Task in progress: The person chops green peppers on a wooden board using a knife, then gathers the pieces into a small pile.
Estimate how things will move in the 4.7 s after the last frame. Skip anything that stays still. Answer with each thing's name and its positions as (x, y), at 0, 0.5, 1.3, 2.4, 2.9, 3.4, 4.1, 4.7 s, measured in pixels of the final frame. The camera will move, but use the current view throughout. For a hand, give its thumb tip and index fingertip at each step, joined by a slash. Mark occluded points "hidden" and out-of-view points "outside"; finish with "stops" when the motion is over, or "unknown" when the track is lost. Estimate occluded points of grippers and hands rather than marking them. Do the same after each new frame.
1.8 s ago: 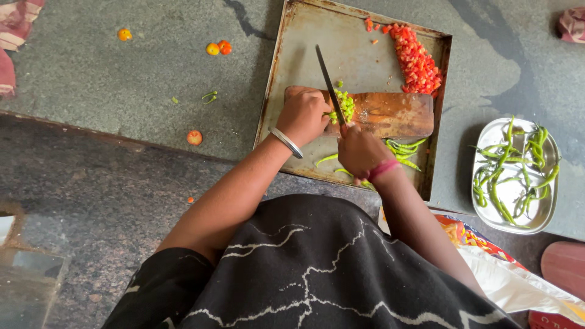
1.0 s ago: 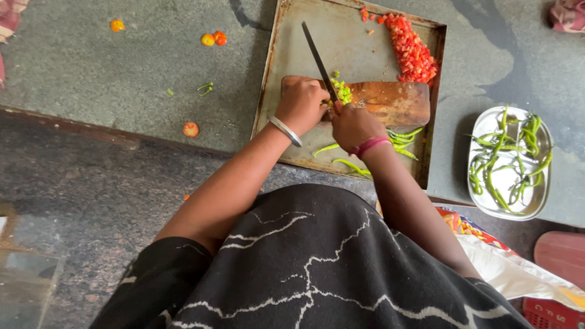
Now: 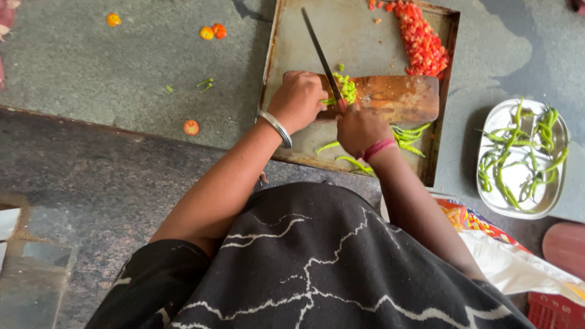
long knife with red handle: (324, 62) (324, 70) (323, 67) (325, 73) (325, 66) (321, 63) (325, 69) (328, 74)
left hand: (323, 110)/(323, 105) (322, 105)/(324, 100) (323, 105)/(326, 100) (327, 107)/(329, 96) (328, 104)/(325, 99) (325, 103)/(327, 98) (325, 102)/(326, 99) (325, 107)/(326, 91)
right hand: (340, 118)/(354, 119) (340, 122)/(353, 123) (343, 124)/(353, 125) (344, 128)/(355, 128) (338, 128)/(354, 126) (338, 124)/(355, 123) (338, 128)/(350, 129) (346, 125)/(359, 134)

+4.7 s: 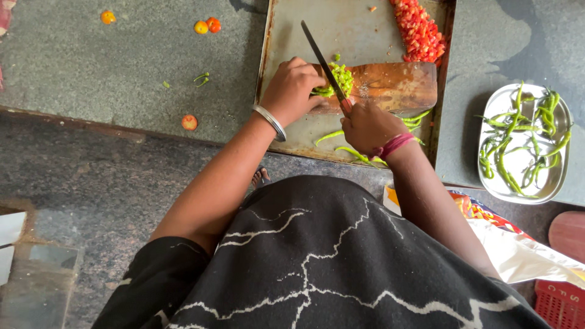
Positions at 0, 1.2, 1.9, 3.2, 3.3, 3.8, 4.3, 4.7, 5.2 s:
long knife with red handle: (325, 68) (315, 56) (313, 49) (316, 56) (315, 48) (327, 70) (319, 53) (320, 51) (330, 71)
right hand: (345, 119)/(358, 128) (335, 113)/(350, 117) (335, 111)/(349, 108) (333, 118)/(349, 116) (332, 110)/(348, 109) (345, 122)/(359, 123) (335, 115)/(349, 116) (337, 111)/(349, 113) (349, 122)/(361, 127)

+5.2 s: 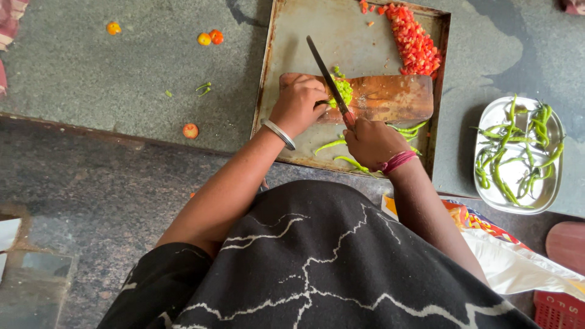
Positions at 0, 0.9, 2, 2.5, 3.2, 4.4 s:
long knife with red handle: (330, 82) (329, 81) (325, 77) (323, 61) (345, 79) (396, 97)
bunch of green chili peppers: (331, 103) (330, 102) (330, 103) (327, 104) (206, 82) hidden
long light green chili pepper: (330, 144) (330, 144) (330, 144) (330, 144) (330, 144) (343, 150)
left hand: (326, 108)/(325, 102) (325, 105)/(325, 99) (325, 106)/(323, 106) (327, 108)/(322, 102) (219, 93)/(207, 73) (324, 157)/(321, 151)
right hand: (348, 131)/(360, 136) (346, 134)/(358, 140) (341, 129)/(352, 144) (344, 118)/(354, 120) (360, 143)/(370, 147) (405, 161)/(414, 167)

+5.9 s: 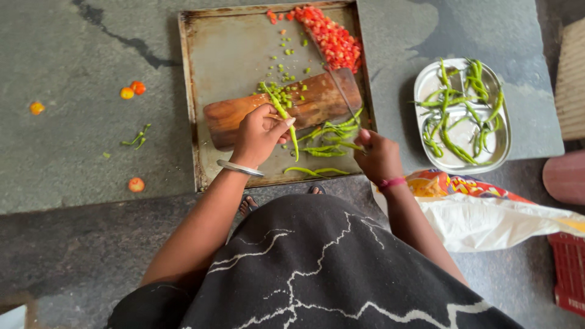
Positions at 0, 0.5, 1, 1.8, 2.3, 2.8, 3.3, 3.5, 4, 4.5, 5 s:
long knife with red handle: (335, 80) (298, 65) (248, 59) (322, 54) (326, 58) (335, 75) (326, 75) (323, 78) (299, 84) (297, 94) (297, 94)
long light green chili pepper: (284, 115) (286, 125) (268, 124) (246, 122) (248, 110) (259, 126) (268, 112) (264, 113) (255, 114) (259, 113) (261, 113)
slender green chili pepper: (348, 145) (314, 136) (280, 157) (285, 155) (286, 167) (266, 118) (262, 107) (255, 112) stops
left hand: (292, 120)/(287, 119) (290, 124)/(292, 129) (272, 131)/(284, 130) (257, 125)/(232, 97) (293, 148)/(295, 127) (256, 106)/(265, 107) (254, 122)/(252, 114) (257, 129)/(247, 115) (225, 111)/(228, 102) (245, 127)/(244, 114) (252, 124)/(245, 108)
right hand: (356, 148)/(360, 143) (328, 148)/(325, 141) (284, 132)/(286, 121) (323, 133)/(328, 125) (328, 133)/(331, 128) (337, 143)/(340, 138) (336, 143)/(337, 140) (332, 142)/(333, 138) (322, 145)/(321, 141) stops

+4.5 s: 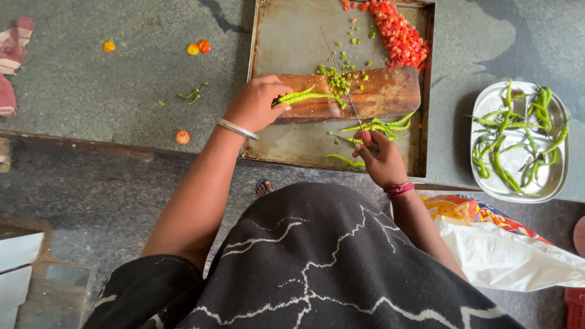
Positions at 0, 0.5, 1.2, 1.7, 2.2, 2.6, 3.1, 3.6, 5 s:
long knife with red handle: (346, 86) (346, 86) (332, 88) (332, 84) (334, 84) (332, 70) (327, 66) stops
long light green chili pepper: (306, 97) (309, 96) (309, 98) (309, 100) (310, 100) (309, 101) (311, 99) (310, 102) (321, 101)
left hand: (288, 108)/(290, 94) (296, 106)/(294, 88) (284, 99)/(285, 100) (286, 102)/(286, 103) (287, 102)/(289, 104) (288, 104)/(289, 104) (288, 106)/(287, 106) (290, 104)/(291, 96) (305, 94)/(306, 95)
right hand: (356, 146)/(356, 138) (356, 145)/(356, 138) (357, 131)/(364, 137) (343, 138)/(352, 138) (358, 130)/(364, 137) (348, 118)/(354, 123) (342, 124)/(353, 124) (339, 127)/(351, 125) (339, 119)/(351, 118)

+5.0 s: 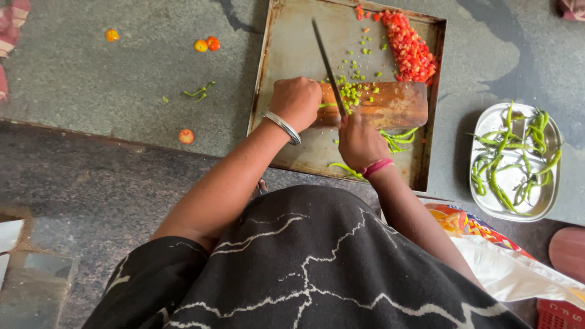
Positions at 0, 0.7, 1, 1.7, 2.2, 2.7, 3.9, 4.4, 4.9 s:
long knife with red handle: (330, 71) (320, 75) (328, 65) (328, 67) (319, 72) (315, 73) (323, 69) (340, 68) (339, 71)
left hand: (309, 97)/(310, 98) (309, 97)/(313, 98) (308, 98)/(311, 99) (310, 99)/(312, 102) (311, 97)/(314, 99) (314, 100)/(315, 105) (319, 98)/(318, 104) (324, 105)/(324, 98) (317, 111)/(316, 95)

